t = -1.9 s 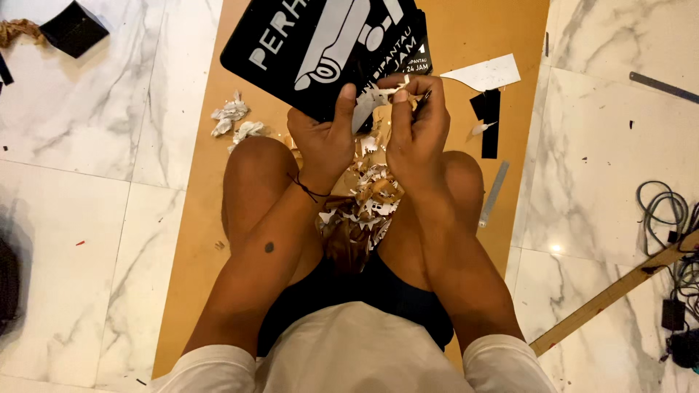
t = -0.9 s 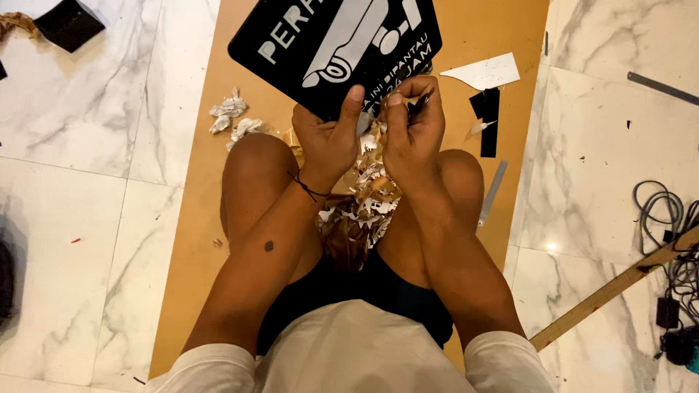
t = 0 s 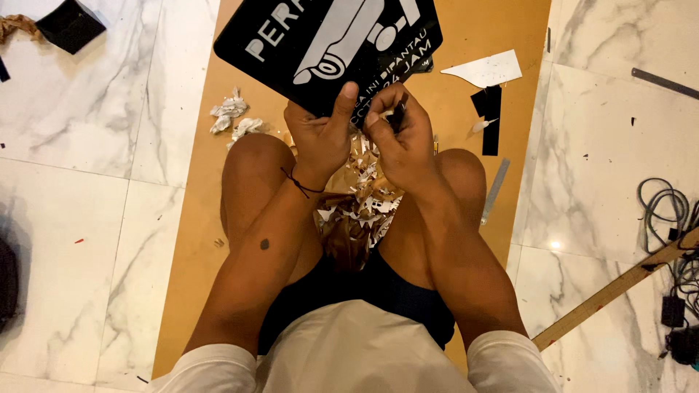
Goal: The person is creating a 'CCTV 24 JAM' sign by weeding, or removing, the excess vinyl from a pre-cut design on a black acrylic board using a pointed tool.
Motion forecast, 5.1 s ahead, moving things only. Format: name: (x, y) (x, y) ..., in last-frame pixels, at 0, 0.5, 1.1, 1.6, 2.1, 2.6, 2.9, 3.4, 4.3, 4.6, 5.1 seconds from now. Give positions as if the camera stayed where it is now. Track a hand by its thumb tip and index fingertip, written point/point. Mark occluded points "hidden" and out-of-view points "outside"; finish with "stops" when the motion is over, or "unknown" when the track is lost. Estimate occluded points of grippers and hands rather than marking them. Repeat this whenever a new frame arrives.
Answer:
large black CCTV sign: (333, 39) (338, 46) (238, 5) (291, 32) (329, 63) (340, 76) stops
black craft knife: (398, 114) (399, 112) (419, 142) (437, 140) (409, 118) (408, 111) (410, 111) (409, 116) (414, 115) (408, 117) (375, 151)
left hand: (347, 85)/(339, 66) (348, 99)/(336, 79) (265, 55)/(262, 61) (304, 95)/(286, 88) (315, 104)/(310, 102) (327, 110)/(322, 99) (326, 109)/(321, 99) (327, 111)/(323, 103) (329, 111)/(327, 103) (329, 112)/(327, 107) (313, 94)/(325, 105)
right hand: (372, 108)/(372, 111) (369, 118)/(369, 122) (400, 149)/(390, 115) (421, 140)/(409, 111) (390, 113)/(386, 92) (395, 99)/(387, 84) (397, 98)/(389, 86) (396, 102)/(387, 91) (393, 102)/(388, 86) (391, 110)/(395, 77) (366, 152)/(346, 131)

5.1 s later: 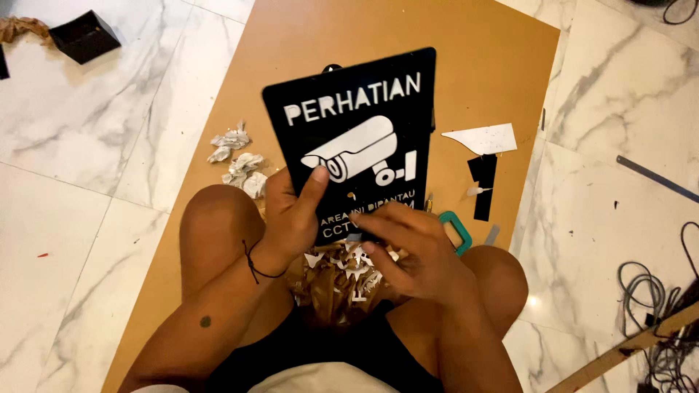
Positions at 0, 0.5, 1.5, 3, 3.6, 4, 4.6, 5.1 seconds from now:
large black CCTV sign: (354, 155) (391, 211) (382, 223) (387, 219) stops
black craft knife: (377, 240) (406, 200) (395, 215) (413, 209) (410, 210) (402, 220) (433, 208) (435, 210)
left hand: (322, 169)/(332, 180) (359, 195)/(366, 184) (356, 184)/(359, 216) (347, 183)/(360, 203) (347, 185)/(356, 208) (343, 182)/(355, 200) (337, 181)/(350, 198) (337, 182)/(349, 203)
right hand: (367, 238)/(350, 217) (401, 186)/(394, 176) (388, 189)/(377, 181) (405, 188)/(395, 180) (404, 188)/(393, 180) (391, 196)/(382, 194) (426, 190)/(417, 180) (427, 190)/(419, 180)

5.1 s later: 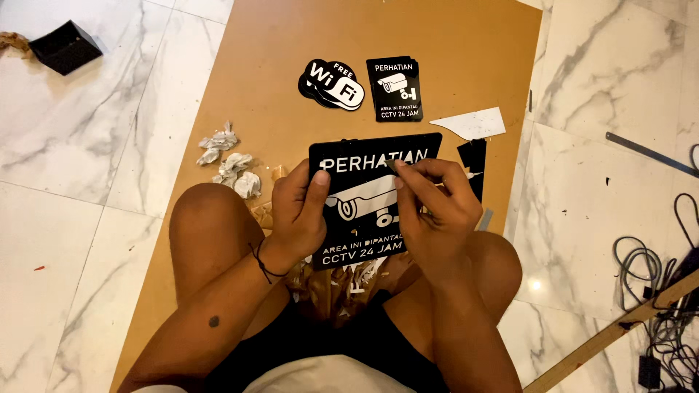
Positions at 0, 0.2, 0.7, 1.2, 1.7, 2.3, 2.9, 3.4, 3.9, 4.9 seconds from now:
large black CCTV sign: (370, 203) (370, 203) (370, 205) (373, 208) (374, 210) (372, 207) (374, 208) (371, 206) (367, 211) (372, 297)
black craft knife: (414, 191) (412, 191) (413, 191) (418, 193) (417, 194) (418, 194) (416, 196) (447, 183) (427, 193) (434, 264)
left hand: (317, 171)/(331, 191) (316, 171)/(332, 190) (318, 174)/(331, 195) (322, 175)/(332, 198) (325, 174)/(336, 197) (323, 172)/(337, 192) (326, 176)/(337, 198) (314, 170)/(332, 176) (364, 196)/(346, 144) (344, 256)/(345, 232)
right hand: (406, 173)/(396, 162) (403, 172)/(396, 161) (403, 172)/(395, 163) (404, 175)/(400, 163) (400, 175)/(396, 166) (406, 174)/(398, 164) (404, 174)/(397, 166) (435, 168)/(447, 149) (399, 185)/(399, 169) (399, 258)/(395, 240)

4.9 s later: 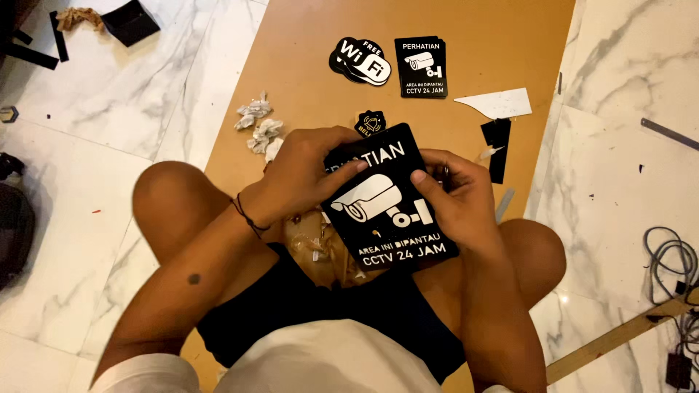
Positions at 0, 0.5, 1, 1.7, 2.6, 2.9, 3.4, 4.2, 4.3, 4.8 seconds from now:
large black CCTV sign: (384, 204) (374, 201) (369, 143) (370, 111) (369, 120) (369, 120) (370, 99) (383, 77) (382, 76) (379, 87)
black craft knife: (442, 177) (440, 166) (410, 122) (394, 89) (391, 100) (391, 100) (429, 86) (463, 99) stops
left hand: (362, 163)/(364, 141) (357, 127)/(344, 101) (352, 98)/(358, 94) (357, 84)/(367, 85) (360, 88)/(363, 97) (363, 86)/(364, 97) (334, 60)/(349, 85) (306, 33)/(321, 56) (305, 34)/(319, 58) (321, 28)/(304, 10)
right hand: (411, 170)/(408, 155) (406, 166)/(404, 147) (397, 114)/(395, 92) (385, 70)/(378, 66) (379, 80)/(373, 82) (379, 80)/(370, 79) (415, 76)/(416, 64) (450, 93)/(461, 81) (449, 92)/(460, 79) (450, 91)/(465, 74)

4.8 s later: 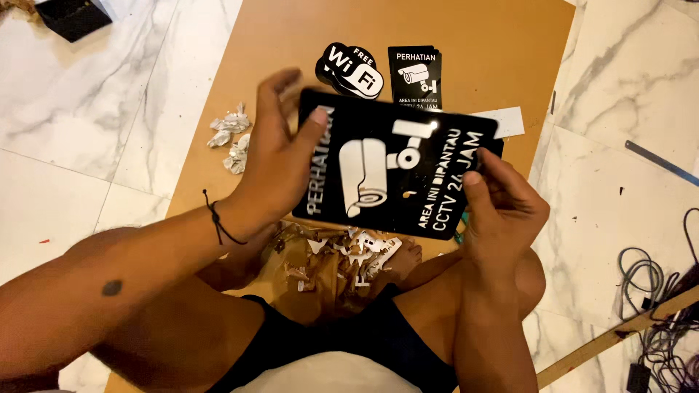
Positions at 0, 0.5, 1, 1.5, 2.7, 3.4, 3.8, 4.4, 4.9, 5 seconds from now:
large black CCTV sign: (389, 168) (367, 197) (368, 204) (381, 223) (384, 227) (384, 228) (385, 229) (385, 218) (385, 227) (384, 225)
black craft knife: (484, 175) (456, 190) (442, 198) (409, 208) (425, 201) (425, 202) (423, 203) (429, 209) (415, 209) (406, 217)
left hand: (324, 110)/(300, 73) (369, 163)/(371, 120) (368, 161)/(367, 159) (367, 180)/(372, 192) (368, 170)/(372, 204) (364, 171)/(369, 206) (364, 170)/(370, 206) (360, 163)/(365, 197) (365, 171)/(367, 208) (364, 167)/(367, 202)
right hand: (468, 171)/(484, 149) (432, 188)/(441, 165) (424, 184)/(430, 165) (399, 183)/(391, 183) (413, 176)/(406, 174) (413, 177)/(409, 177) (410, 175)/(403, 175) (418, 185)/(411, 182) (410, 194)/(402, 166) (394, 203)/(384, 179)

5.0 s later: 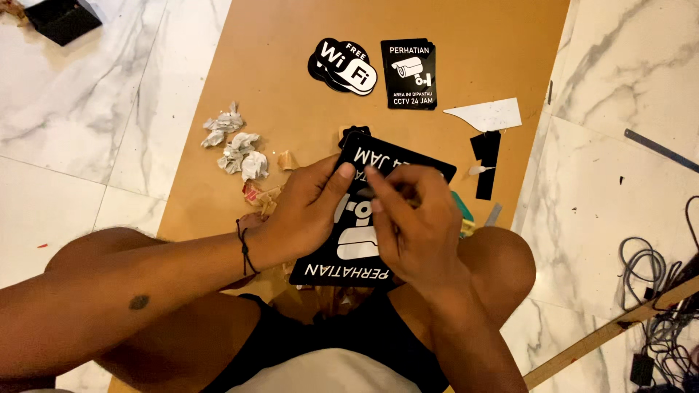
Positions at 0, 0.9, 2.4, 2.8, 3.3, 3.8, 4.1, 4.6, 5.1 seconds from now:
black craft knife: (390, 210) (409, 201) (407, 204) (412, 205) (385, 230) (382, 239) (423, 205) (414, 208) (411, 209)
left hand: (347, 160)/(351, 196) (342, 154)/(347, 191) (342, 157)/(346, 194) (341, 155)/(346, 191) (338, 153)/(346, 190) (326, 158)/(342, 189) (331, 154)/(345, 187) stops
right hand: (378, 196)/(367, 172) (397, 177)/(388, 173) (393, 178)/(385, 178) (400, 184)/(393, 179) (366, 208)/(353, 215) (363, 220)/(350, 231) (414, 184)/(405, 182) (402, 179)/(393, 179) (397, 178)/(389, 181)

